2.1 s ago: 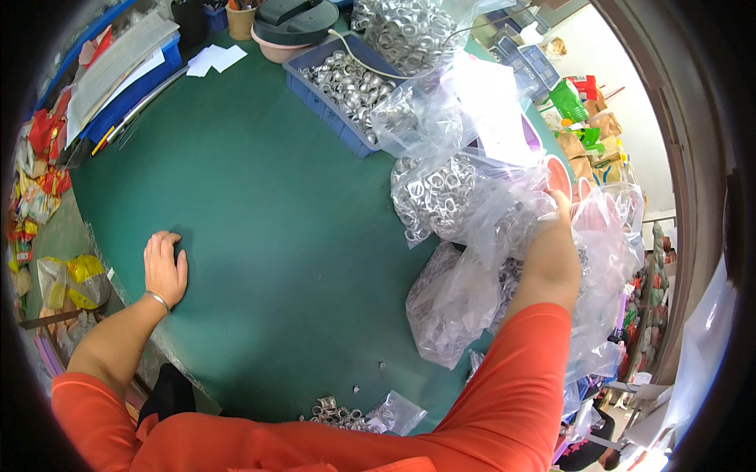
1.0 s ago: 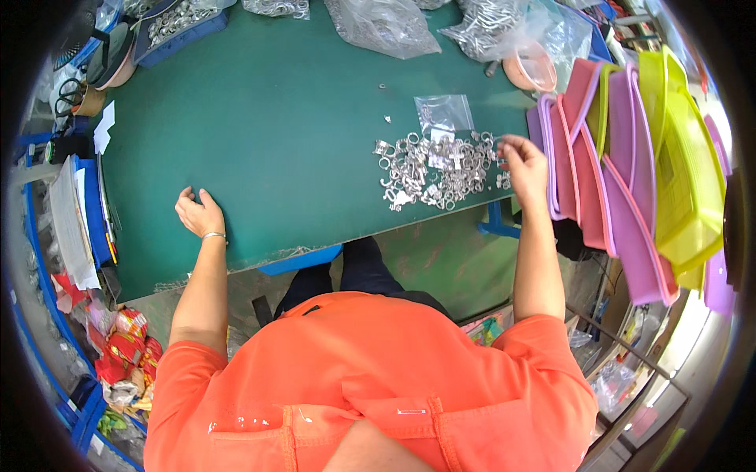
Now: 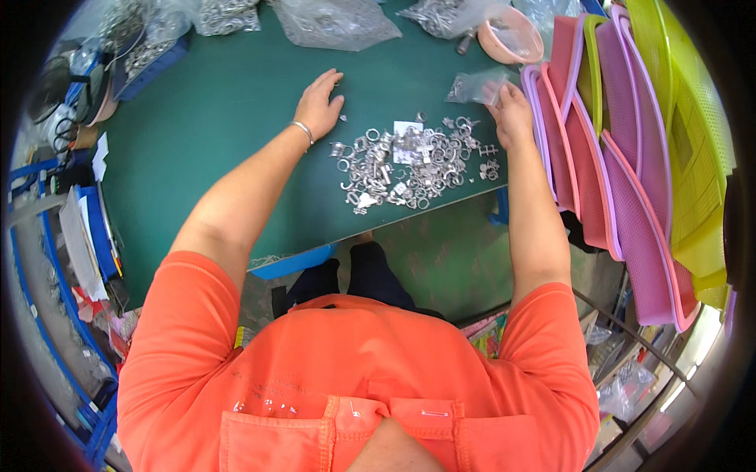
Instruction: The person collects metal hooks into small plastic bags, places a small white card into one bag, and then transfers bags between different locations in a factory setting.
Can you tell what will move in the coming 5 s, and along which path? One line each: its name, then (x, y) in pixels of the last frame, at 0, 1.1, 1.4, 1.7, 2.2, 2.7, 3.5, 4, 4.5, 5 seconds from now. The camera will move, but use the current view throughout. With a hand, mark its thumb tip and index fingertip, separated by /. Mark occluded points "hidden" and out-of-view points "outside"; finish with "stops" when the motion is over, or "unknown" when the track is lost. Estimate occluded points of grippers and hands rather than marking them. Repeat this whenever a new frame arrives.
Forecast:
pile of silver metal hooks and rings: (408, 165) (408, 163) (409, 166) (402, 167) (390, 162) (390, 160) (395, 147) (396, 157) stops
small clear zip bag with a few tiny parts: (478, 86) (472, 102) stops
left hand: (337, 98)/(338, 78) (371, 161)/(375, 138) (360, 154)/(363, 132) (345, 147)/(355, 129) (336, 158)/(350, 129) (332, 161)/(339, 135) (365, 167)/(350, 138) (344, 163)/(333, 135) stops
right hand: (503, 84)/(496, 80) (405, 185)/(397, 172) (466, 191)/(477, 172) (440, 188)/(463, 171) (414, 167)/(435, 148) (379, 201)/(387, 184) (391, 174)/(422, 152) (452, 167)/(467, 152) (456, 141)/(467, 130) (434, 122)/(435, 106)

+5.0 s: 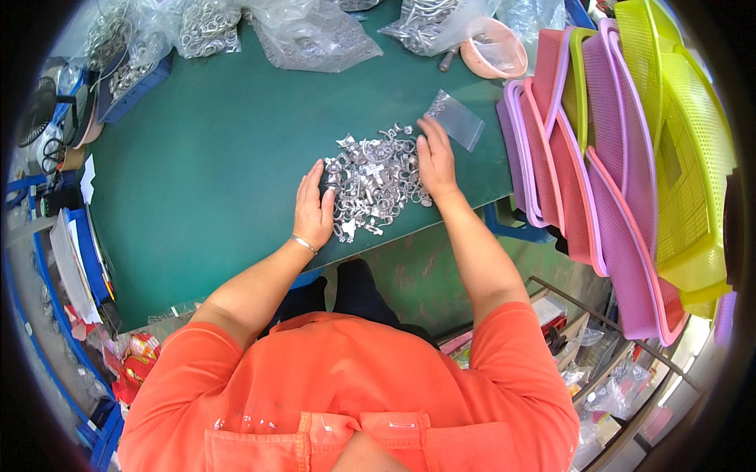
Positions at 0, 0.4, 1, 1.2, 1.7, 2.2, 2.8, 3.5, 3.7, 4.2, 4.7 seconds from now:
round pink plastic basket: (494, 50) (494, 50) (489, 54) (479, 61) (279, 156) (244, 242) (255, 251) (244, 249) (226, 257) stops
small clear zip bag of metal rings: hidden hidden hidden hidden hidden hidden (274, 191) (259, 177) stops
small clear zip bag of metal parts: hidden hidden hidden hidden hidden hidden (290, 179) (299, 136) (320, 131) stops
small clear zip bag: hidden hidden hidden hidden hidden hidden hidden (259, 237) (255, 243) (268, 168) (290, 137)
small clear zip bag: hidden hidden hidden hidden hidden hidden hidden hidden hidden (255, 225) (287, 177)
right hand: (416, 143)/(416, 125) (465, 78)/(462, 85) (489, 68)/(493, 67) (478, 79)/(478, 78) (342, 168)/(345, 154) (249, 236)/(224, 226) (283, 204)/(280, 192) (284, 146)/(296, 133) (269, 209)/(257, 197) (278, 163)/(282, 157) (267, 239)/(260, 233)

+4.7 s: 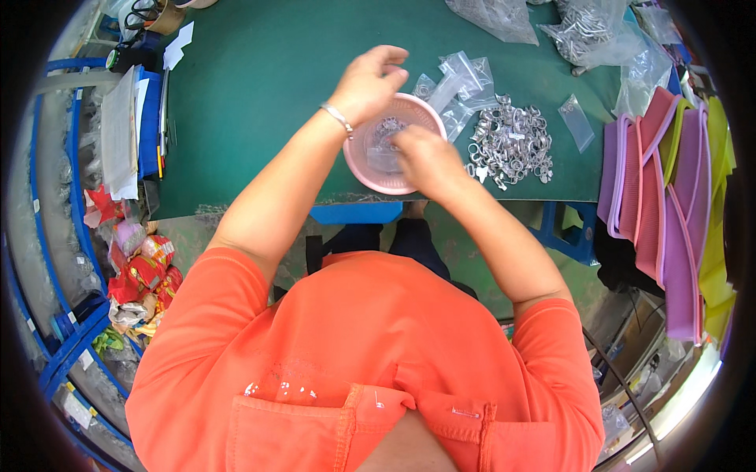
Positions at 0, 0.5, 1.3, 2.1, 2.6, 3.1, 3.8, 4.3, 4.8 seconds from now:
round pink plastic basket: (395, 144) (395, 144) (456, 250) (488, 212) (472, 210) (462, 211) (458, 212) (457, 213) (463, 208)
pile of silver metal hooks and rings: (510, 142) (510, 142) (510, 142) (501, 147) (499, 145) (503, 138) (503, 145) (522, 130) (466, 209)
small clear zip bag: (385, 151) (409, 121) (477, 55) stops
left hand: (398, 70)/(399, 57) (338, 104)/(340, 99) (413, 249)/(430, 215) (452, 220)/(457, 200) (444, 217)/(446, 200) (436, 216)/(441, 202) (432, 216)/(435, 200) (432, 218)/(437, 201) (430, 216)/(433, 207)
right hand: (409, 153)/(402, 145) (431, 115)/(430, 111) (566, 160)/(567, 150) (481, 224)/(487, 216) (477, 184)/(482, 172) (471, 169)/(480, 149) (456, 167)/(467, 156) (472, 187)/(473, 174) (501, 151)/(507, 147)

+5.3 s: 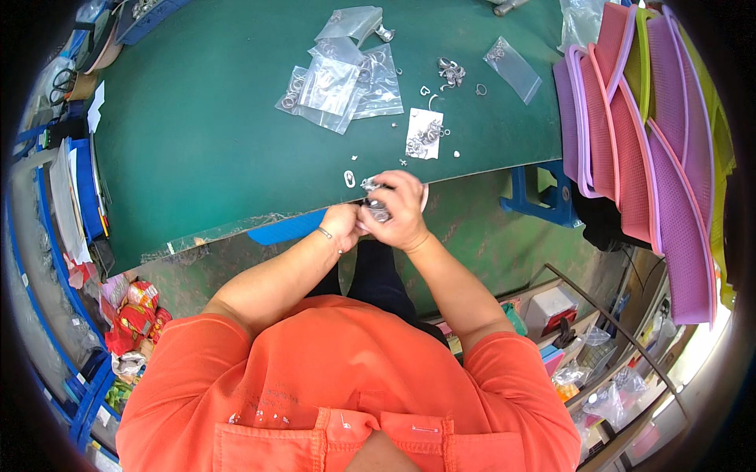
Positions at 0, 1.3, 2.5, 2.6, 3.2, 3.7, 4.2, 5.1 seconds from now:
round pink plastic basket: (386, 205) (387, 203) (390, 203) (390, 204) (382, 208) (387, 208) (384, 206) (370, 213)
pile of silver metal hooks and rings: (378, 209) (383, 206) (384, 206) (384, 207) (375, 209) (377, 210) (378, 208) (364, 217)
small white paper card: (424, 133) (406, 164) (403, 166) (403, 167) (408, 167) (403, 158) (499, 110) (429, 111)
left hand: (364, 212)/(371, 198) (363, 215)/(368, 197) (365, 216)/(369, 195) (366, 216)/(369, 194) (358, 220)/(359, 198) (365, 222)/(365, 194) (357, 220)/(356, 193) (353, 222)/(354, 198)
right hand: (370, 207)/(375, 197) (414, 160)/(428, 142) (418, 151)/(424, 144) (419, 146)/(424, 142) (417, 168)/(438, 144) (406, 150)/(412, 141) (506, 122)/(527, 106) (350, 168)/(351, 155)

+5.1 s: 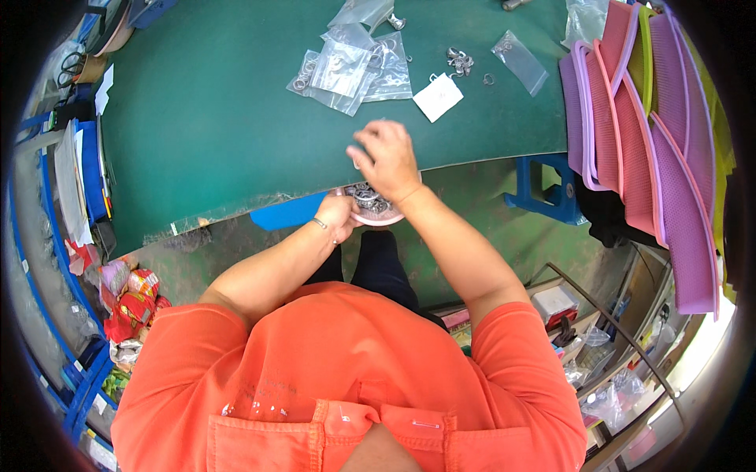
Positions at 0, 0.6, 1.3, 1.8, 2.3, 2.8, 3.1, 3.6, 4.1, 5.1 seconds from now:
round pink plastic basket: (376, 199) (381, 199) (390, 196) (391, 196) (386, 199) (385, 201) (386, 211) (400, 238) (467, 94) (471, 87)
pile of silver metal hooks and rings: (371, 198) (378, 199) (385, 197) (387, 197) (383, 200) (382, 202) (383, 211) (394, 235) (454, 94) (457, 97)
small white paper card: (438, 98) (449, 90) (552, 90) (552, 90) (552, 90) (552, 90) (552, 90) (553, 87) (536, 108) (533, 103)
small clear zip bag with a few tiny parts: (520, 63) (520, 63) (520, 63) (520, 63) (520, 63) (520, 63) (520, 63) (520, 63) (520, 63) (504, 73)
small clear zip bag of metal rings: (304, 74) (304, 74) (304, 74) (304, 74) (304, 74) (304, 74) (304, 74) (304, 74) (304, 74) (331, 72)
small clear zip bag of metal parts: (390, 68) (390, 68) (390, 68) (390, 68) (376, 83) (369, 85) (369, 85) (369, 85) (369, 85) (340, 64)
small clear zip bag: (339, 76) (339, 76) (339, 76) (339, 76) (339, 76) (339, 76) (339, 76) (339, 76) (339, 76) (345, 45)
left hand: (359, 208)/(360, 184) (359, 219)/(361, 185) (369, 213)/(371, 185) (369, 217)/(374, 184) (366, 215)/(365, 184) (363, 223)/(366, 183) (362, 233)/(365, 188) (363, 260)/(378, 220) (442, 123)/(432, 87) (317, 50)/(331, 44)
right hand: (358, 151)/(360, 138) (454, 107)/(456, 97) (422, 93)/(421, 83) (404, 92)/(420, 87) (400, 85)/(396, 71) (405, 54)/(395, 31) (405, 89)/(413, 84) (541, 92)/(553, 94) (544, 91)/(546, 99) (526, 89)/(538, 82)

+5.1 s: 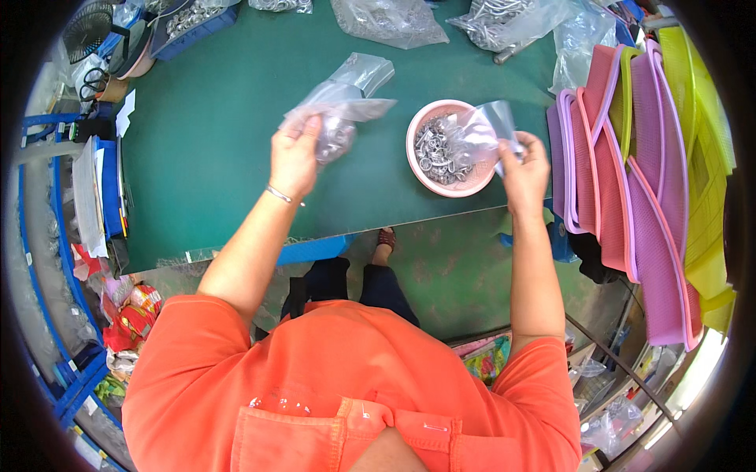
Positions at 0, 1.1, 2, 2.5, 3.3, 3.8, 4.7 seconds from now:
round pink plastic basket: (452, 147) (452, 147) (525, 116) stops
small white paper card: (508, 158) (496, 242) (520, 154) (500, 273) outside (436, 366) hidden
small clear zip bag: (343, 113) (448, 130) hidden hidden hidden hidden hidden
small clear zip bag: (364, 74) (442, 93) (527, 113) stops
left hand: (319, 117)/(331, 110) (396, 96)/(415, 89) (313, 194)/(320, 188) (463, 279)/(470, 244) (431, 451)/(434, 458) (434, 323)/(441, 332) (398, 204)/(407, 178)
right hand: (504, 143)/(517, 134) (496, 224)/(493, 218) (517, 137)/(508, 133) (491, 265)/(509, 230) (426, 450)/(431, 450) (450, 383)/(451, 381) (426, 185)/(428, 182)

